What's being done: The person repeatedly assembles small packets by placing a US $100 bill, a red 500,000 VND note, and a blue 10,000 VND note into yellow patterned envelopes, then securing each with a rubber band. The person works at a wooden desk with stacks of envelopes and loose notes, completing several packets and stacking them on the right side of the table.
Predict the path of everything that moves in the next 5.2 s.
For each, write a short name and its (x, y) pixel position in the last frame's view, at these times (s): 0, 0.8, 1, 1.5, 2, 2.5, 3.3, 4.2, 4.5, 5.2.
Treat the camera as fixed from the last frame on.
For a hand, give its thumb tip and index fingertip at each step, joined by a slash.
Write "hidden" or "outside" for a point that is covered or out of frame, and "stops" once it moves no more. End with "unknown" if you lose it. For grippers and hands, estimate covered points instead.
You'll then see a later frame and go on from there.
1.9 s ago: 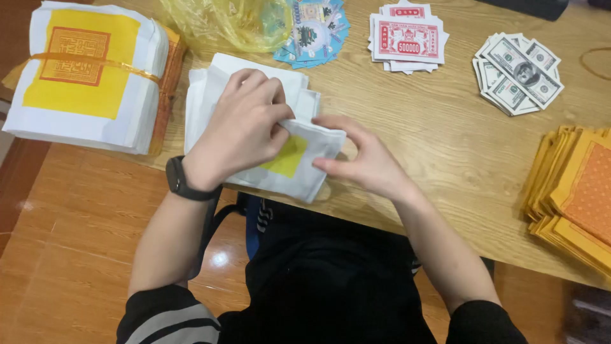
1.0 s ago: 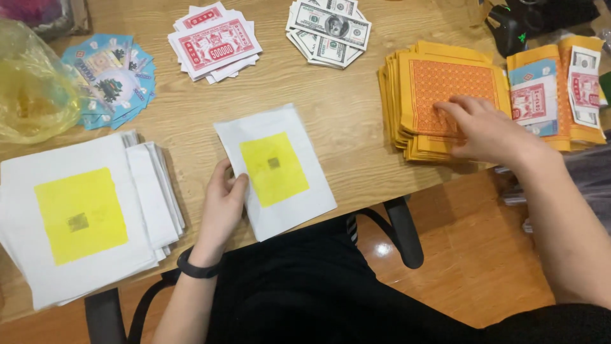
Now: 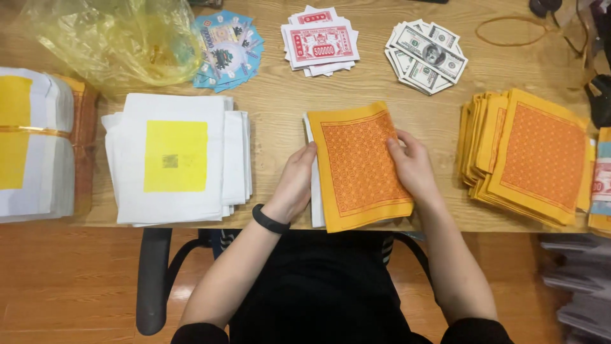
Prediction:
white paper sheets with yellow square: (315, 177) (314, 107) (370, 134) (362, 188) (395, 183) (408, 246) (420, 147) (337, 167) (349, 164) (302, 114)
orange patterned paper sheet: (360, 164) (354, 151) (459, 127) (429, 185) (405, 132) (416, 216) (388, 189) (318, 164) (327, 161) (283, 164)
100 dollar bill: (430, 54) (430, 54) (430, 54) (430, 54) (430, 54) (430, 54) (430, 54) (420, 42) (388, 72) (288, 165)
left hand: (318, 139)/(329, 139) (330, 147)/(334, 127) (375, 184)/(399, 159) (376, 247)/(384, 208) (341, 192)/(347, 185) (324, 208)/(354, 209) (385, 179)/(382, 155) (300, 150)/(304, 145) (310, 152)/(315, 141) (278, 166)/(276, 143)
right hand: (389, 140)/(386, 129) (409, 138)/(415, 117) (482, 139)/(423, 132) (403, 192)/(401, 179) (452, 191)/(438, 170) (472, 195)/(458, 195) (400, 153)/(404, 122) (430, 66)/(427, 49) unknown

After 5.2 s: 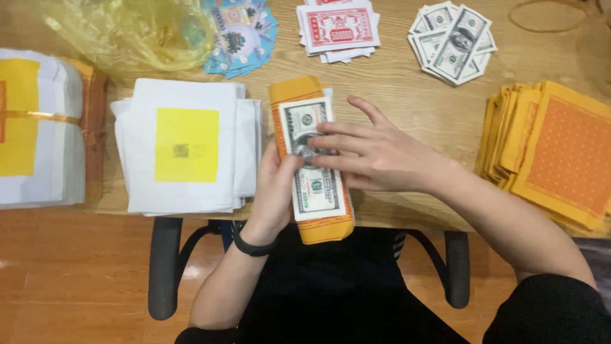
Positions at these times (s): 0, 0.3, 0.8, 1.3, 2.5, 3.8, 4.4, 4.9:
white paper sheets with yellow square: (329, 105) (203, 137) (146, 132) (164, 132) (249, 119) (346, 96) (385, 119) (388, 122)
orange patterned paper sheet: (311, 161) (155, 139) (111, 146) (127, 143) (224, 123) (308, 100) (346, 124) (350, 127)
100 dollar bill: (312, 159) (151, 139) (99, 144) (119, 145) (221, 135) (307, 98) (349, 125) (357, 128)
blue paper banknote: (234, 34) (234, 34) (250, 25) (231, 4) (248, 104) hidden hidden hidden
red 500,000 banknote: (340, 27) (340, 27) (340, 27) (340, 27) (340, 27) (387, 59) (432, 127) (435, 136)
left hand: (302, 159)/(300, 135) (154, 154)/(141, 129) (102, 159)/(97, 130) (121, 157)/(108, 126) (224, 144)/(213, 115) (294, 110)/(284, 84) (331, 128)/(330, 99) (336, 132)/(332, 100)
right hand: (335, 168)/(312, 156) (242, 31)/(235, 38) (237, 30)/(232, 14) (249, 14)/(242, 14) (330, 32)/(318, 23) (380, 73)/(375, 62) (407, 145)/(417, 110) (437, 140)/(446, 95)

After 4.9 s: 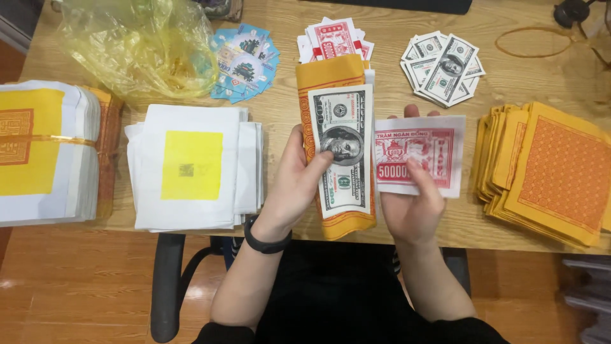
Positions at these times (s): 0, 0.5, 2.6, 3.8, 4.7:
white paper sheets with yellow square: (371, 143) hidden (41, 104) (57, 113) (73, 101)
orange patterned paper sheet: (336, 148) (335, 151) (90, 152) (108, 159) (120, 144)
100 dollar bill: (342, 149) (342, 147) (89, 159) (104, 169) (112, 156)
red 500,000 banknote: (416, 156) (351, 168) (104, 153) (121, 163) (134, 153)
yellow plastic bag: (138, 50) (138, 50) (108, 67) (129, 46) (114, 31)
left hand: (323, 152)/(319, 124) (335, 155)/(326, 135) (90, 165)/(95, 146) (106, 176)/(112, 154) (124, 161)/(121, 136)
right hand: (413, 160)/(421, 118) (321, 220)/(353, 137) (93, 40)/(91, 44) (171, 61)/(161, 62) (178, 52)/(179, 57)

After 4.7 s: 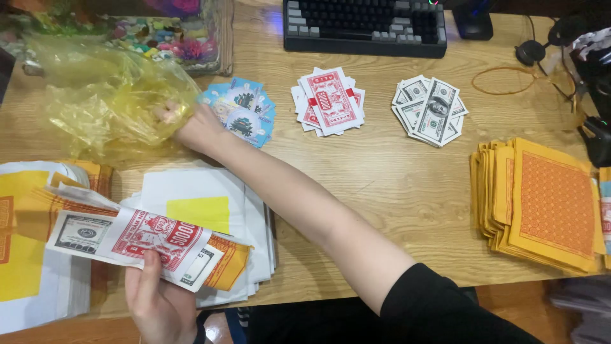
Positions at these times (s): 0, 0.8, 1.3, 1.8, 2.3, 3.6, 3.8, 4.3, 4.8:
white paper sheets with yellow square: (88, 194) (94, 194) (240, 197) (382, 192) hidden hidden hidden (540, 186) hidden
orange patterned paper sheet: (141, 232) (143, 232) (251, 229) (372, 234) (411, 225) (491, 219) (483, 207) (489, 222) outside
100 dollar bill: (134, 247) (141, 245) (254, 244) (367, 236) (405, 230) (469, 221) (471, 204) (472, 220) outside
red 500,000 banknote: (158, 241) (165, 237) (273, 240) (383, 247) (417, 243) (466, 246) (468, 232) (482, 235) outside
thin rubber band: hidden hidden hidden (402, 237) (406, 223) (449, 226) (444, 205) (472, 225) hidden
yellow plastic bag: (115, 97) (108, 103) (130, 107) stops
left hand: (150, 253)/(138, 220) (155, 251)/(140, 219) (264, 249)/(263, 226) (371, 242)/(373, 222) (409, 244)/(387, 214) (423, 233)/(422, 227) (427, 237)/(420, 194) (444, 248)/(433, 213) (372, 244)/(374, 223)
right hand: (182, 113)/(184, 117) (146, 118)/(169, 128) (283, 222)/(279, 222) (421, 231)/(397, 220) (410, 227)/(411, 209) (467, 213)/(471, 194) (473, 202)/(473, 179) (525, 280)/(471, 204) outside

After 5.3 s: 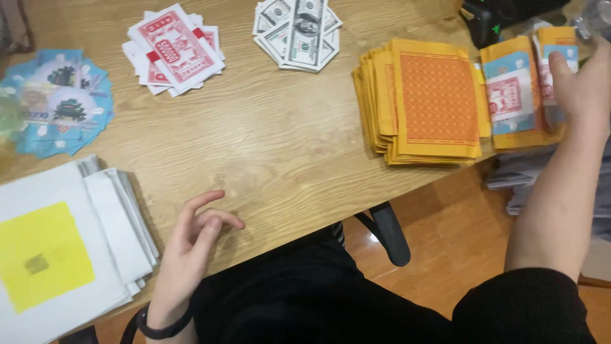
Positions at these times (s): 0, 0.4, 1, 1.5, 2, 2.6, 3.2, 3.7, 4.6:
blue paper banknote: (560, 59) (561, 82) (561, 82) hidden hidden hidden hidden hidden hidden
orange patterned paper sheet: (436, 97) (436, 97) (441, 88) (269, 153) (97, 263) stops
white paper sheets with yellow square: (43, 256) (43, 256) (43, 256) (43, 256) (41, 250) (40, 251) (133, 190) (285, 147) (268, 150)
left hand: (216, 220)/(223, 195) (231, 218)/(244, 203) (205, 235)/(218, 220) (135, 243)/(140, 219) (93, 241)/(33, 242) (37, 265)/(28, 265) (66, 272)/(28, 245) (244, 185)/(236, 161) (303, 214)/(286, 192)
right hand: (557, 54)/(587, 32) (495, 77)/(482, 79) (482, 75)/(491, 65) (312, 111)/(314, 105) (195, 204)/(180, 203) (116, 232)/(99, 234) (167, 173)/(167, 150) (305, 124)/(306, 105) (244, 109)/(245, 89)

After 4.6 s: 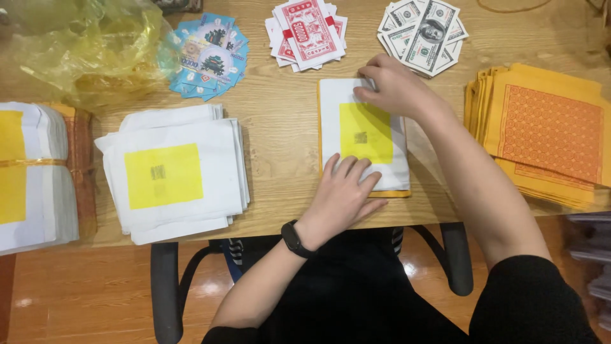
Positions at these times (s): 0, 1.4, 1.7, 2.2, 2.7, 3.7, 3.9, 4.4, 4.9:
orange patterned paper sheet: (363, 140) (390, 56) (417, 160) (360, 199) (311, 193) (290, 100) (309, 109) (246, 150) (154, 184)
white paper sheets with yellow square: (365, 136) (390, 115) (415, 199) (352, 112) (338, 182) hidden hidden hidden (165, 172)
100 dollar bill: (431, 34) (431, 34) (431, 34) (431, 34) (427, 43) (319, 99) (318, 107) (261, 155) (162, 197)
left hand: (385, 202)/(375, 177) (304, 151)/(316, 114) (334, 200)/(344, 187) (353, 178)/(366, 177) (303, 166)/(310, 165) (300, 108)/(295, 94) (307, 124)/(295, 101) (235, 151)/(236, 133) (122, 193)/(116, 170)
right hand: (357, 92)/(360, 76) (468, 79)/(465, 76) (472, 95)/(458, 92) (350, 86)/(329, 89) (411, 14)/(416, 29) (337, 138)/(321, 104) (322, 146)/(300, 109) (270, 182)/(248, 137) (200, 57)/(204, 52)

